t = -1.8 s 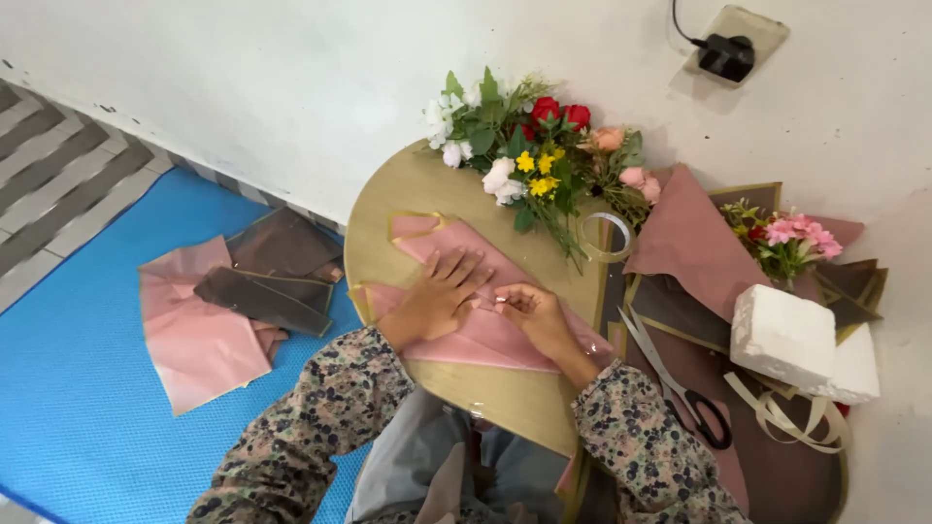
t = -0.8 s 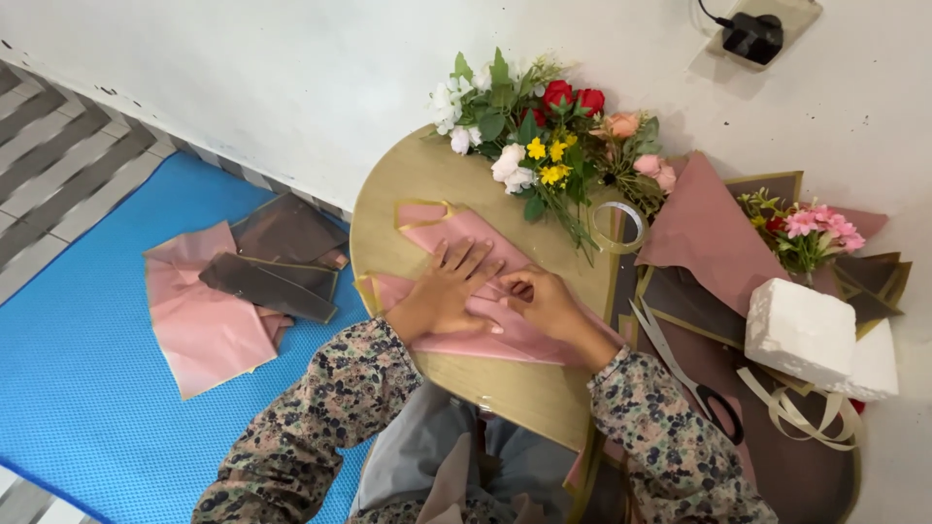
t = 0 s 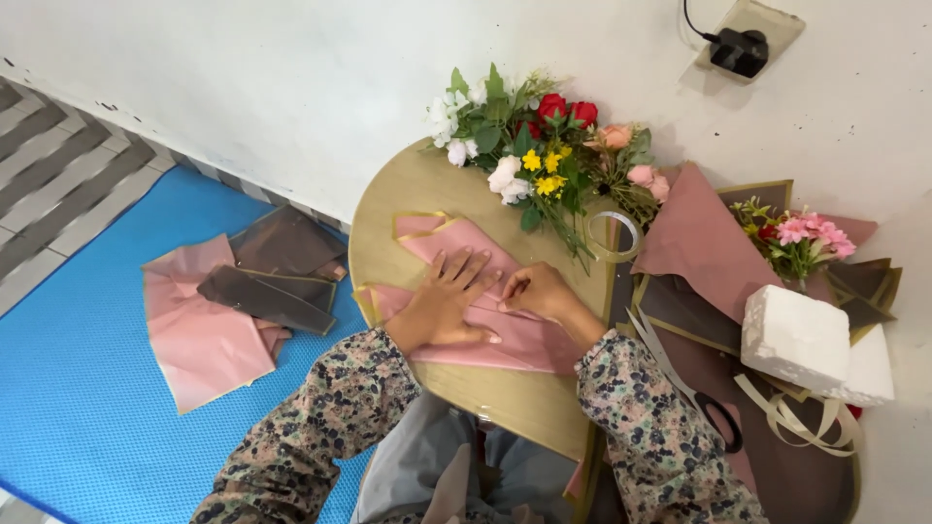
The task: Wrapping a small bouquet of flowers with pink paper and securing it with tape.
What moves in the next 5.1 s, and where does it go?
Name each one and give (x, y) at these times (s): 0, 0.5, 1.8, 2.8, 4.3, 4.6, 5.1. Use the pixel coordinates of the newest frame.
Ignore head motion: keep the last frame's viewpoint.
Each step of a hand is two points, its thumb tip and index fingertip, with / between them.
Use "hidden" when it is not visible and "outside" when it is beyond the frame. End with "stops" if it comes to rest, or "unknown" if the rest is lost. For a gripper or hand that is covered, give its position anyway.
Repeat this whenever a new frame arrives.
pink gold-edged folded wrapping paper: (492, 314) (491, 314) (507, 302) (619, 209) (602, 179) (586, 173) (781, 219)
flower bouquet in white foam block: (797, 304) (797, 304) (797, 304) (797, 304) (783, 303) (816, 303) (744, 338)
left hand: (493, 344)/(501, 276) (492, 344)/(501, 275) (495, 340)/(502, 266) (578, 282)/(561, 258) (565, 322)/(560, 296) (552, 314)/(557, 291) (582, 341)/(640, 306)
right hand: (502, 311)/(503, 300) (510, 301)/(515, 292) (523, 278)/(527, 273) (616, 276)/(635, 242) (795, 336)/(821, 358) (852, 339)/(854, 353) (736, 357)/(788, 337)

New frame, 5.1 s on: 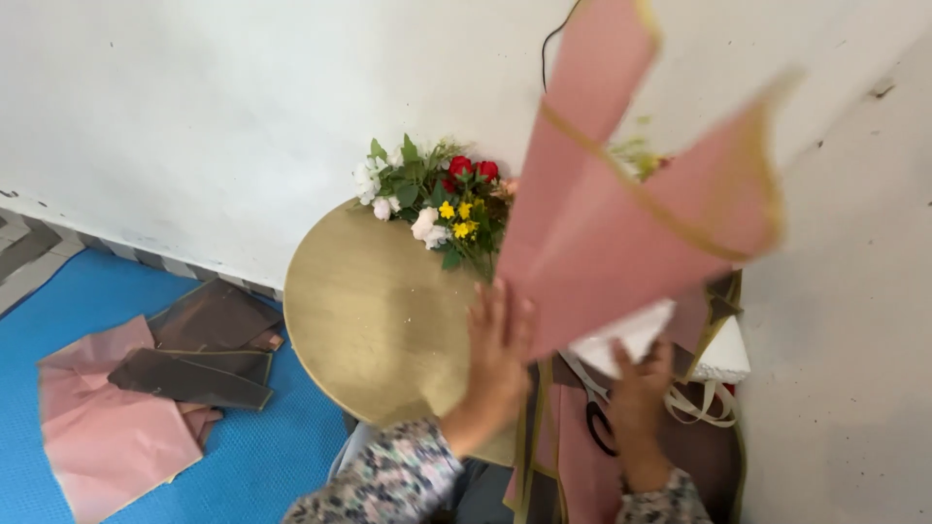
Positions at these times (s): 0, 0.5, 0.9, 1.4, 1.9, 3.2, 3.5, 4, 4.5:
pink gold-edged folded wrapping paper: (612, 226) (622, 266) (498, 226) (520, 221) (499, 233) (506, 264) (496, 277) (487, 273) (453, 234)
flower bouquet in white foam block: (626, 329) (672, 193) (736, 294) (572, 305) (575, 316) (557, 315) (533, 320) (518, 317) (482, 277)
left hand: (497, 344)/(525, 298) (559, 377)/(481, 302) (501, 336)/(493, 308) (504, 374)/(508, 298) (485, 331)/(514, 314) (498, 392)/(520, 347) (488, 390)/(525, 335) (504, 391)/(515, 316) (462, 334)/(428, 252)
right hand: (615, 339)/(653, 321) (617, 325)/(649, 305) (693, 343)/(735, 308) (570, 366)/(584, 317) (570, 388)/(590, 327) (568, 374)/(572, 321) (550, 371)/(556, 324) (533, 375)/(551, 314) (503, 332)/(530, 266)

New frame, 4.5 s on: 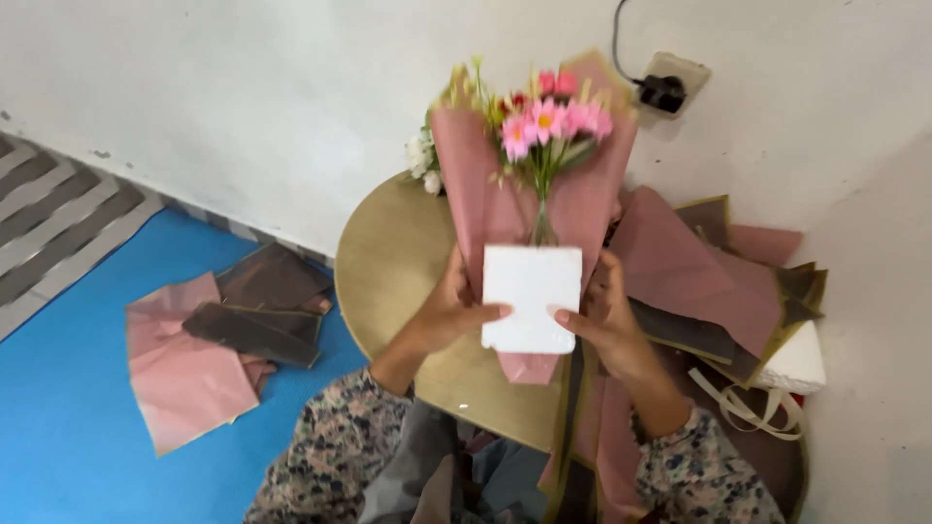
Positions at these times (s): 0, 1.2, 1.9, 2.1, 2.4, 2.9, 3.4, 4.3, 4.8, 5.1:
pink gold-edged folded wrapping paper: (510, 211) (391, 277) (414, 290) stops
flower bouquet in white foam block: (536, 258) (428, 287) (467, 290) stops
left hand: (513, 315)/(481, 229) (417, 323)/(399, 284) (479, 337)/(444, 294) (473, 336)/(434, 299) (463, 329)/(429, 289) (472, 334)/(475, 309) (471, 331)/(472, 306) (475, 329)/(471, 301) (489, 359)/(468, 321) (492, 358)/(470, 321)
right hand: (555, 317)/(588, 250) (444, 314)/(452, 270) (491, 313)/(496, 279) (489, 311)/(492, 283) (491, 311)/(493, 293) (521, 380)/(509, 360) (509, 386)/(504, 379) (488, 347)/(491, 340) (492, 339)/(500, 327) (509, 346)/(511, 334)

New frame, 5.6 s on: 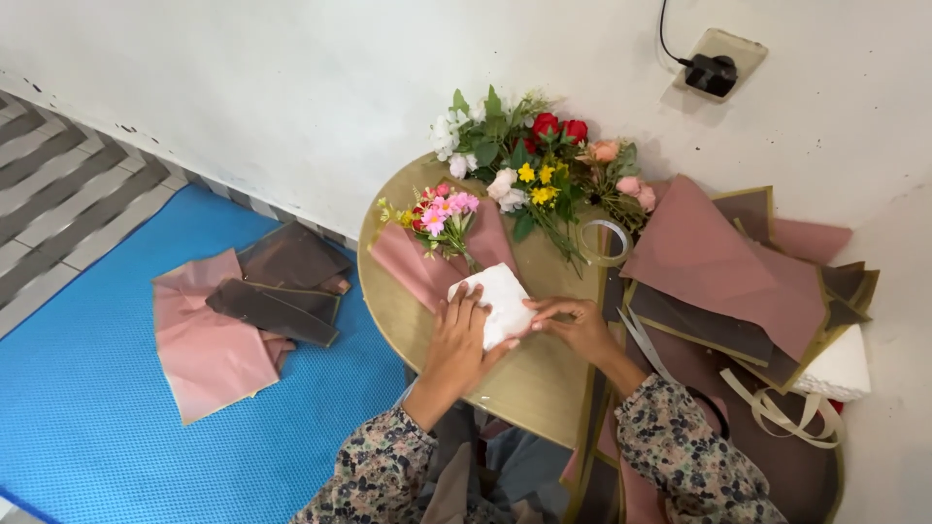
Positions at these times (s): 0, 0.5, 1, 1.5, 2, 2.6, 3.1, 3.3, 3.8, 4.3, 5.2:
pink gold-edged folded wrapping paper: (440, 275) (440, 274) (438, 275) (438, 275) (440, 242) (478, 238) (493, 221) (501, 224) (498, 198) (500, 201) (489, 185)
flower bouquet in white foam block: (485, 281) (484, 280) (480, 280) (478, 280) (479, 268) (540, 280) (557, 293) (544, 267) (527, 241) (540, 249) (522, 229)
left hand: (516, 347)/(488, 310) (518, 334)/(491, 311) (504, 327)/(489, 313) (498, 331)/(481, 314) (409, 315)/(454, 311) (510, 386)/(482, 277) (522, 377)/(510, 293) (522, 360)/(502, 289) (500, 309)/(480, 259) (496, 333)/(479, 258) (496, 310)/(478, 258)
right hand: (527, 327)/(529, 321) (522, 325)/(533, 292) (524, 320)/(534, 317) (517, 317)/(516, 309) (514, 341)/(512, 289) (532, 363)/(560, 309) (537, 362)/(575, 304) (533, 353)/(564, 306) (531, 335)/(551, 280) (527, 343)/(550, 280) (534, 348)/(534, 332)

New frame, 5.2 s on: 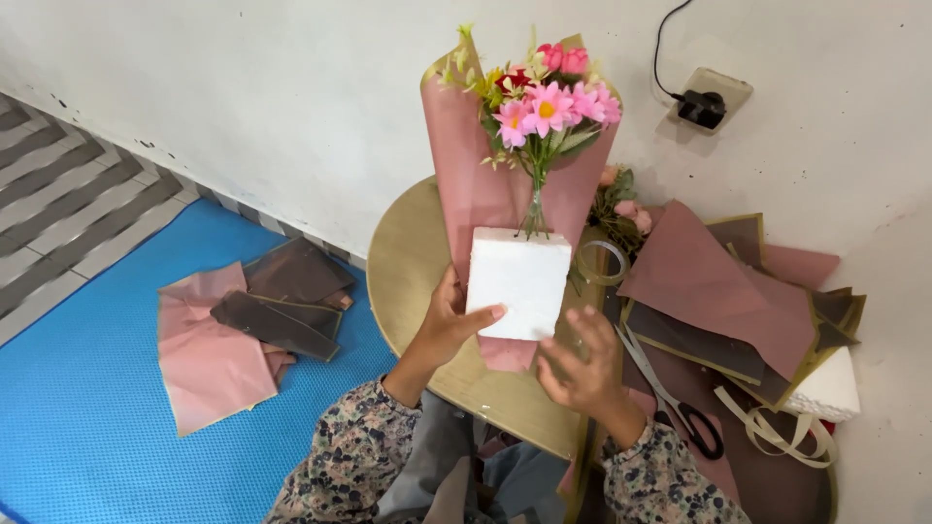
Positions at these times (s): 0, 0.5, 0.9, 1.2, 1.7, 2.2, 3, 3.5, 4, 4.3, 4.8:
pink gold-edged folded wrapping paper: (499, 201) (507, 206) (512, 217) (489, 217) (492, 211) (508, 208) (461, 251) (445, 278) stops
flower bouquet in white foam block: (529, 242) (539, 250) (541, 262) (518, 255) (523, 250) (539, 253) (484, 275) (477, 287) stops
left hand: (504, 316)/(487, 268) (511, 335)/(493, 274) (518, 347)/(499, 292) (509, 323)/(485, 282) (518, 351)/(482, 283) (528, 355)/(488, 287) (492, 341)/(448, 307) (501, 355)/(504, 349) (503, 351)/(500, 348) (512, 342)/(501, 337) (502, 337)/(510, 331)
right hand: (537, 356)/(538, 340) (519, 366)/(516, 372) (512, 377)/(510, 357) (516, 344)/(638, 271) (523, 347)/(571, 272) (536, 356)/(552, 310) (508, 333)/(514, 304) (514, 327)/(519, 312) (520, 324)/(525, 310) (521, 324)/(526, 307) (462, 413)/(462, 396)

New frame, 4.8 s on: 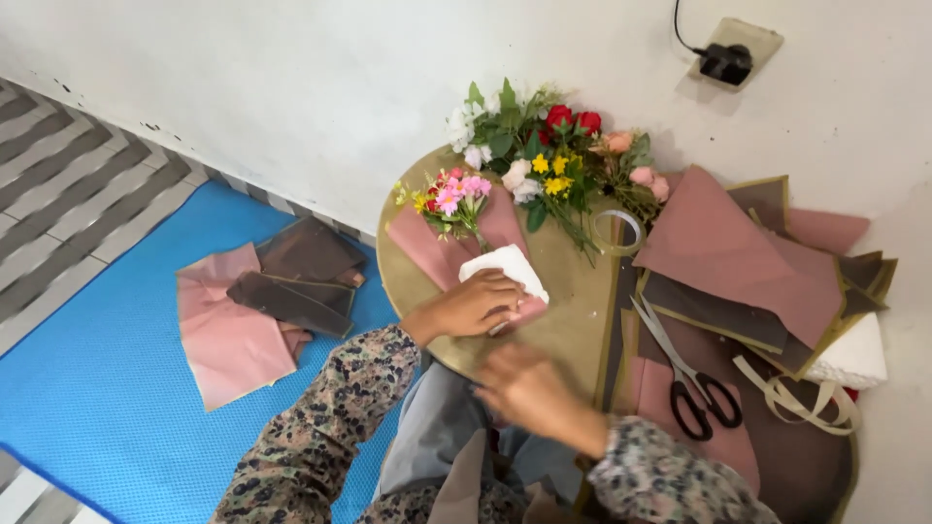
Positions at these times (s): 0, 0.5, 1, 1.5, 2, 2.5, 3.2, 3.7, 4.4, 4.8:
clear tape strip: hidden hidden (480, 369) (544, 300) (543, 297) (531, 301) (519, 301) (520, 301) (523, 289) (519, 288)
left hand: (518, 314)/(526, 309) (517, 316)/(523, 311) (515, 312)/(515, 316) (517, 317)/(516, 311) (517, 319)/(518, 313) (520, 330)/(518, 325) (518, 312)/(517, 295) (513, 300)/(514, 300) stops
right hand: (479, 391)/(479, 374) (470, 402)/(474, 409) (485, 388)/(484, 390) (545, 302)/(547, 304) (566, 285)/(555, 303) (547, 291)/(546, 288) (531, 309)/(530, 303) (531, 310)/(529, 305) (539, 286)/(534, 285) (531, 284)/(523, 280)

